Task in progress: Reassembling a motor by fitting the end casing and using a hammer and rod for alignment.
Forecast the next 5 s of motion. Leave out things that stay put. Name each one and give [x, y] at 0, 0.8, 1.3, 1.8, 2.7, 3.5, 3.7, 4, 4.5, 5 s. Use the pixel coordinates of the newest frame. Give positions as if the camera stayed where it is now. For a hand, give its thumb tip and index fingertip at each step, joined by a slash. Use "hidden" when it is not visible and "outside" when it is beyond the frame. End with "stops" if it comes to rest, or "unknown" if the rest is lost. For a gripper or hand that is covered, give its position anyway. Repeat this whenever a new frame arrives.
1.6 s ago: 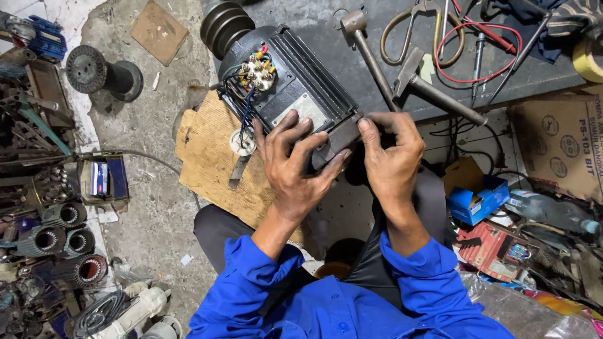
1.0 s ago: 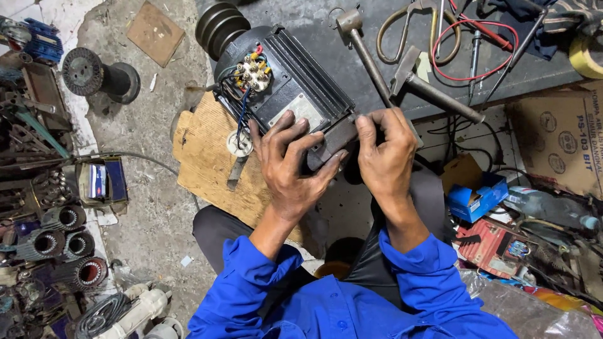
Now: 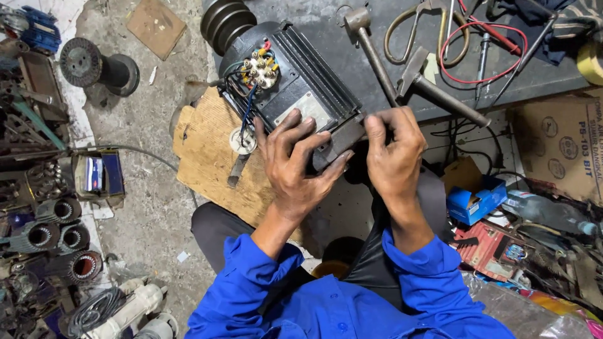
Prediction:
small metal bolt: hidden hidden hidden hidden hidden hidden hidden [383, 108] [313, 202] [292, 196]
steel rod with socket ends: [380, 73] [380, 73] [380, 73] [380, 73] [392, 54] [410, 48] [412, 57] [415, 72] stops
left hand: [349, 151]/[328, 136] [350, 153]/[328, 136] [349, 153]/[328, 136] [348, 153]/[328, 136] [345, 152]/[323, 135] [343, 151]/[322, 134] [345, 153]/[323, 138] [345, 179]/[318, 146] [285, 188]/[279, 178] [294, 189]/[289, 179]
right hand: [372, 114]/[372, 123] [367, 118]/[374, 120] [369, 116]/[373, 122] [372, 114]/[371, 126] [385, 38]/[390, 35] [353, 5]/[359, 11] [367, 7]/[366, 8] [389, 118]/[390, 101] [322, 210]/[321, 206] [291, 213]/[283, 212]

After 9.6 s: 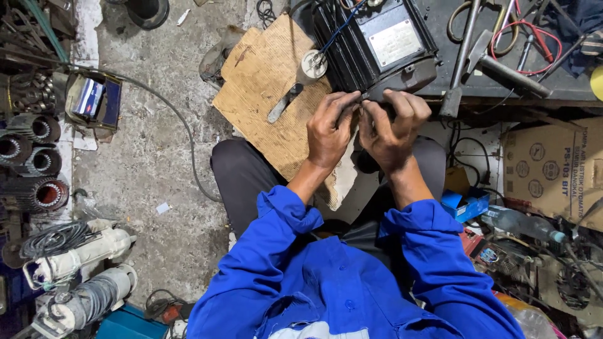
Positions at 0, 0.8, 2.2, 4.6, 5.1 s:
small metal bolt: [363, 99] [364, 97] [366, 86] [366, 101] [366, 101]
left hand: [354, 104]/[359, 95] [351, 104]/[359, 95] [355, 94]/[358, 84] [358, 103]/[362, 101] [372, 86]/[374, 89]
right hand: [362, 103]/[368, 103] [363, 100]/[367, 101] [369, 91]/[372, 95] unknown

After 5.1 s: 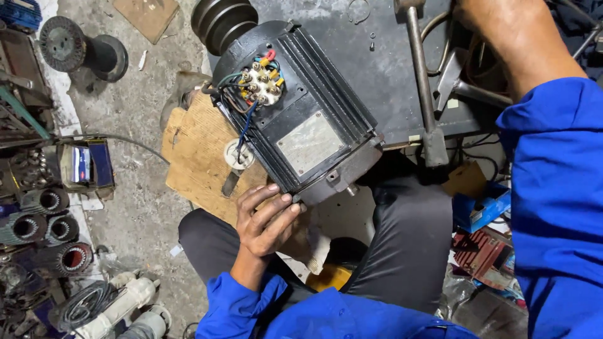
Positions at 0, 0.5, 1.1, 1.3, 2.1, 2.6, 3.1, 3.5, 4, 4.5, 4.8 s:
small metal bolt: hidden hidden [455, 108] [435, 121] [418, 139] [404, 160] [392, 179] hidden hidden hidden hidden
left hand: [296, 211]/[300, 210] [297, 203]/[277, 211] [295, 213]/[288, 219] [298, 215]/[292, 218] [301, 218]/[294, 219] [301, 218]/[293, 223] [278, 229]/[268, 224] [276, 200]/[293, 188] [269, 187]/[309, 167] [278, 175]/[309, 161] [277, 172]/[307, 160]

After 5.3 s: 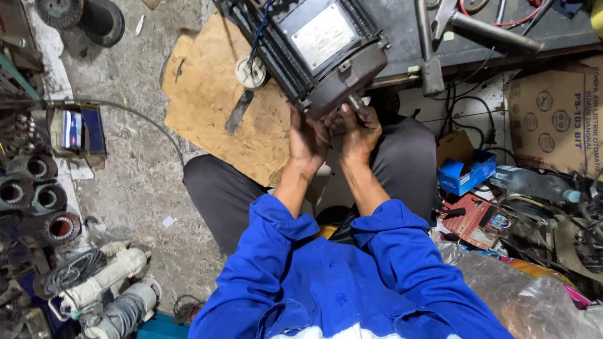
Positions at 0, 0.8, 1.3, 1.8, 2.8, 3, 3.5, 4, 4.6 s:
left hand: [286, 114]/[312, 105] [295, 112]/[319, 108] [289, 111]/[320, 99] [291, 110]/[322, 100] [289, 111]/[324, 100] [291, 110]/[319, 99] [290, 112]/[314, 99] [291, 115]/[320, 102] [290, 112]/[323, 103]

